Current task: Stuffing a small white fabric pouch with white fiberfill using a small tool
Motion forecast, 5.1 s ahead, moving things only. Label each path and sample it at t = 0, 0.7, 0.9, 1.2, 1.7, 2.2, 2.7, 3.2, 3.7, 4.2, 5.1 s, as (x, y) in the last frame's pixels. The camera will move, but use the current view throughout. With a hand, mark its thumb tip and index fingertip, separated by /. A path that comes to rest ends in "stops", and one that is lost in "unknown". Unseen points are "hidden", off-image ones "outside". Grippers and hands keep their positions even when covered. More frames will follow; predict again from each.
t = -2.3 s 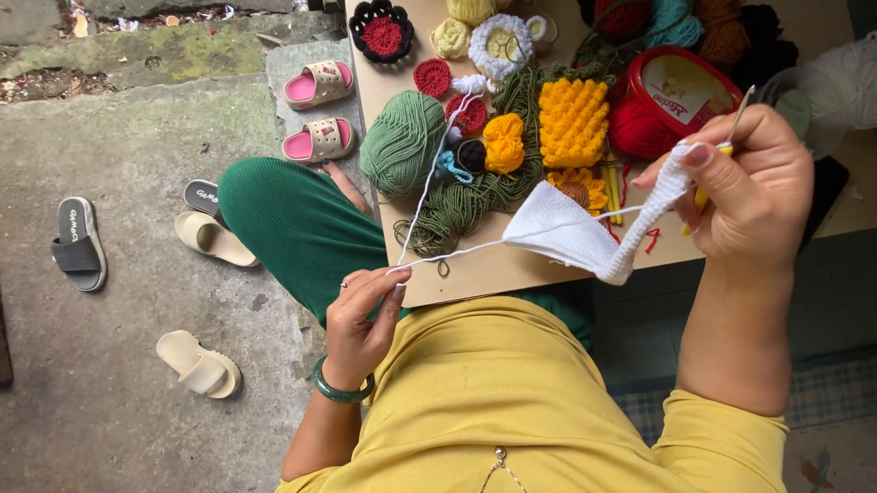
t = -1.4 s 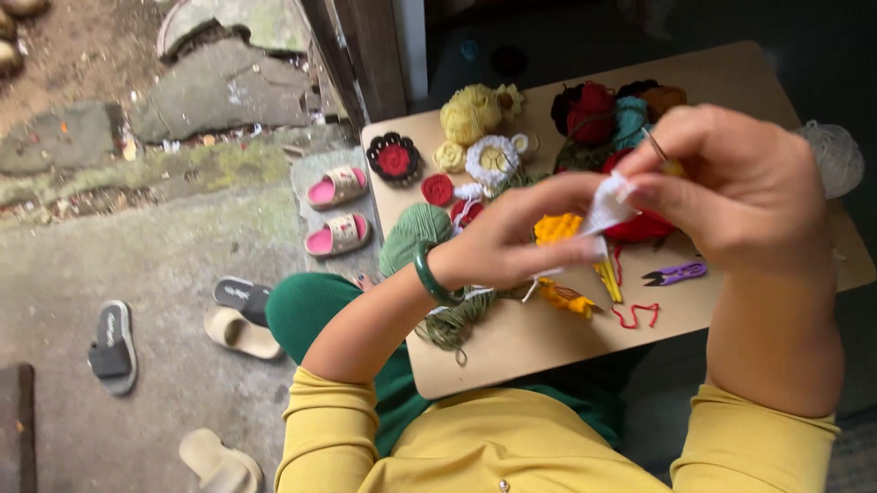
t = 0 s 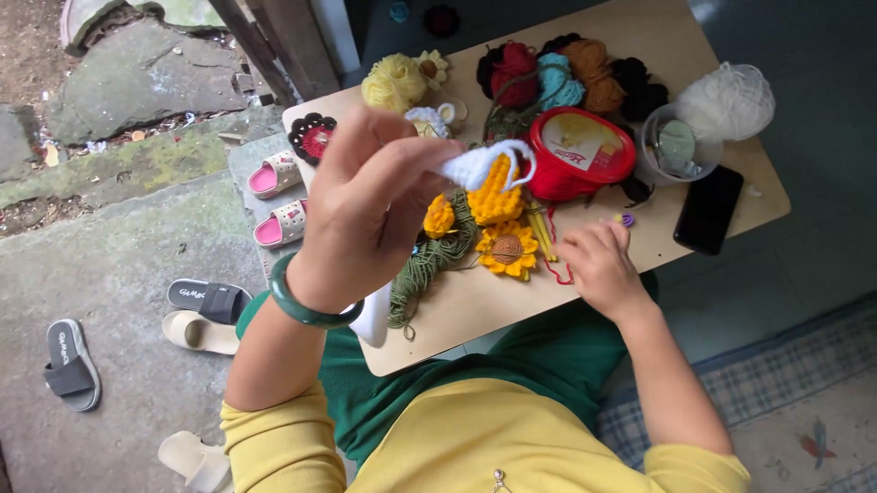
white crocheted pouch with narrow tube: (425, 219) (473, 237) (493, 243) (470, 256) (469, 248) (463, 252) (465, 261) (465, 260) (498, 264) (480, 265) (485, 265)
yellow-handled crochet hook: (615, 220) (589, 217) stops
blue and white plastic bag of fiberfill: hidden hidden hidden hidden hidden hidden hidden (676, 320) (704, 311) (684, 324) (703, 334)
left hand: (429, 166)/(452, 148) (537, 149)/(546, 138) (564, 178)/(575, 183) (565, 224)/(577, 231) (551, 231)/(561, 232) (559, 253)/(572, 244) (528, 219)/(544, 209) (580, 285)/(593, 262) (606, 292)/(615, 287) (562, 302)/(598, 295) (586, 298)/(605, 288)
right hand: (576, 259)/(555, 252) (529, 337)/(522, 328) (527, 313)/(519, 300) (528, 259)/(518, 242) (554, 245)/(540, 224) (567, 222)/(550, 197) (599, 256)/(583, 227) (646, 356)/(685, 304) (624, 343)/(639, 305) (611, 350)/(624, 301) (633, 353)/(654, 310)

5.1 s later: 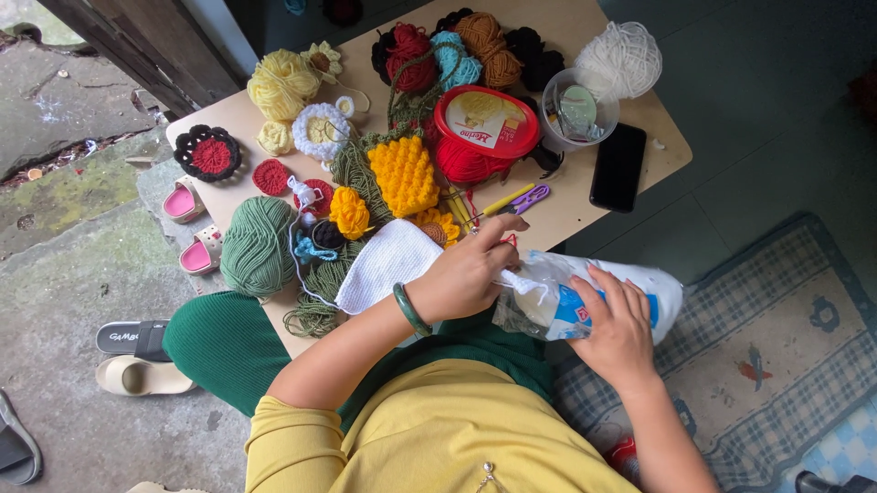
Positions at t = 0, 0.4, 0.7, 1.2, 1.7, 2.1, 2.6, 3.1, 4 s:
white crocheted pouch with narrow tube: (397, 260) (388, 261) (378, 266) (381, 273) (373, 275) (370, 276) (380, 272) (416, 267) (411, 330)
blue and white plastic bag of fiberfill: (592, 300) (627, 326) (611, 334) (569, 393) stops
tuft of white fiberfill: hidden (529, 237) (506, 204) (487, 258) (489, 260) (468, 264) (485, 269) (561, 300) (456, 325)
left hand: (502, 278)/(516, 266) (474, 238)/(476, 220) (460, 216)/(455, 200) (493, 269)/(488, 239) (477, 261)/(469, 232) (467, 265)/(469, 250) (482, 288)/(463, 235) (513, 257)/(508, 246) (484, 261)/(475, 250)
right hand: (563, 323)/(571, 279) (605, 344)/(617, 304) (582, 338)/(602, 305) (497, 289)/(517, 263) (475, 299)/(503, 224) (467, 265)/(472, 259) (480, 266)/(478, 261) (560, 291)/(550, 287) (461, 330)/(453, 320)

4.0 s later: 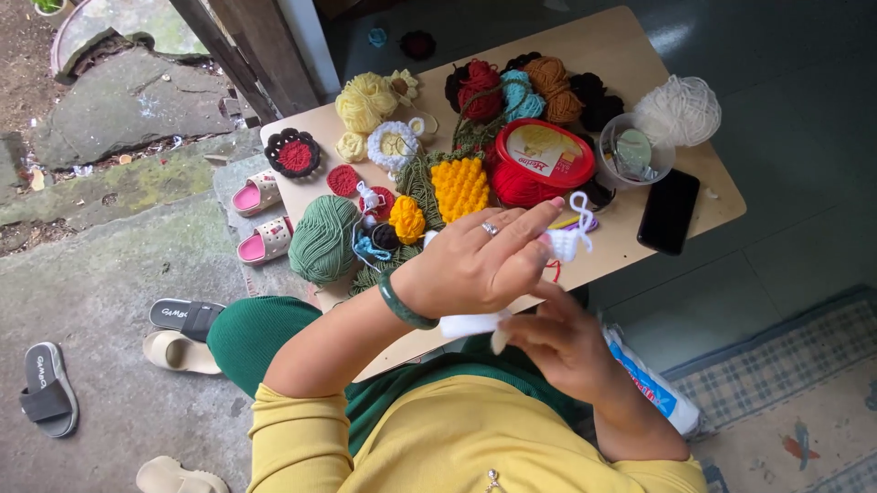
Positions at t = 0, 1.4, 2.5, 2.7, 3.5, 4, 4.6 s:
white crocheted pouch with narrow tube: (473, 318) (471, 303) (464, 312) (461, 314) (457, 315) (458, 315) (472, 295)
tuft of white fiberfill: (502, 333) (565, 290) (582, 284) (581, 288) (591, 274) (572, 273) (513, 216)
left hand: (550, 263)/(541, 253) (559, 260)/(566, 261) (550, 277)/(561, 272) (555, 276)/(564, 274) (547, 262)/(561, 253) (558, 252)/(569, 237) (503, 202)/(500, 167)
right hand: (505, 339)/(500, 326) (562, 283)/(554, 278) (574, 278)/(564, 274) (561, 285)/(564, 274) (569, 262)/(575, 257) (562, 272)/(580, 220) (565, 218)/(560, 209)

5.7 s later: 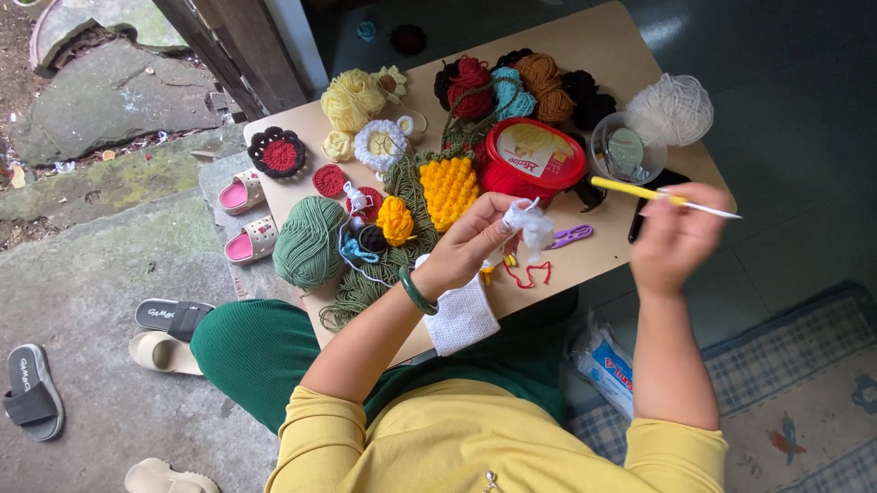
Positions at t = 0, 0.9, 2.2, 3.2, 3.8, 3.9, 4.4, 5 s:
white crocheted pouch with narrow tube: (460, 304) (461, 313) (463, 316) (458, 320) (452, 320) (454, 320) (463, 315) (463, 318)
yellow-handled crochet hook: (658, 196) (600, 226) (610, 217) (636, 223) (622, 249) (624, 252) (557, 274) (574, 285)
tuft of white fiberfill: (536, 230) (546, 263) (574, 245) (581, 226) (583, 226) (581, 223) (565, 187) (588, 241)
left hand: (507, 224)/(527, 211) (526, 240)/(552, 227) (545, 244)/(539, 258) (545, 251)/(552, 244) (528, 237)/(542, 251) (529, 241)/(543, 249) (537, 231)/(539, 202) (536, 256)/(540, 237)
right hand: (669, 196)/(669, 197) (619, 213)/(600, 222) (608, 204)/(598, 219) (648, 208)/(633, 208) (642, 251)/(624, 248) (644, 253)/(625, 252) (549, 245)/(541, 235) (576, 244)/(564, 243)

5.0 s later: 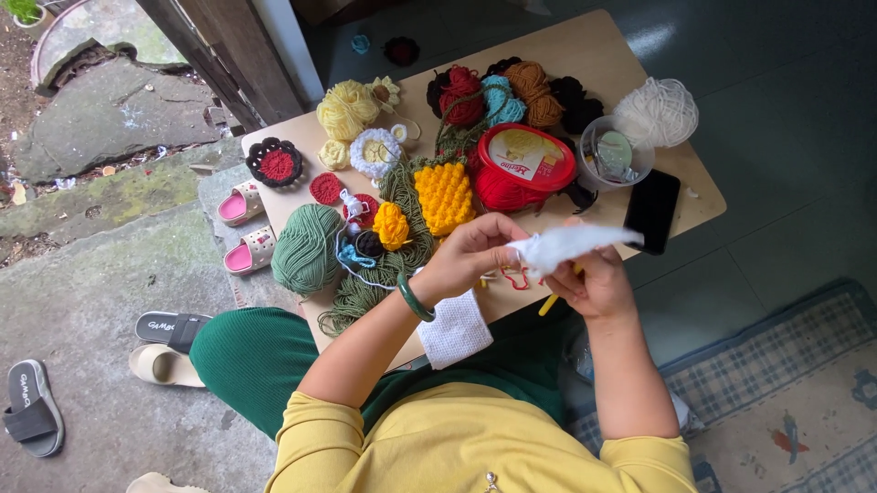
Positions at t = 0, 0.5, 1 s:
yellow-handled crochet hook: (562, 285) (625, 273) (638, 312)
tuft of white fiberfill: (577, 242) (574, 281) (579, 264)
left hand: (526, 258)/(530, 240) (531, 290)/(537, 268) (532, 277)/(542, 251)
right hand: (566, 246)/(554, 245) (583, 268)/(585, 264) (592, 288)/(589, 284)

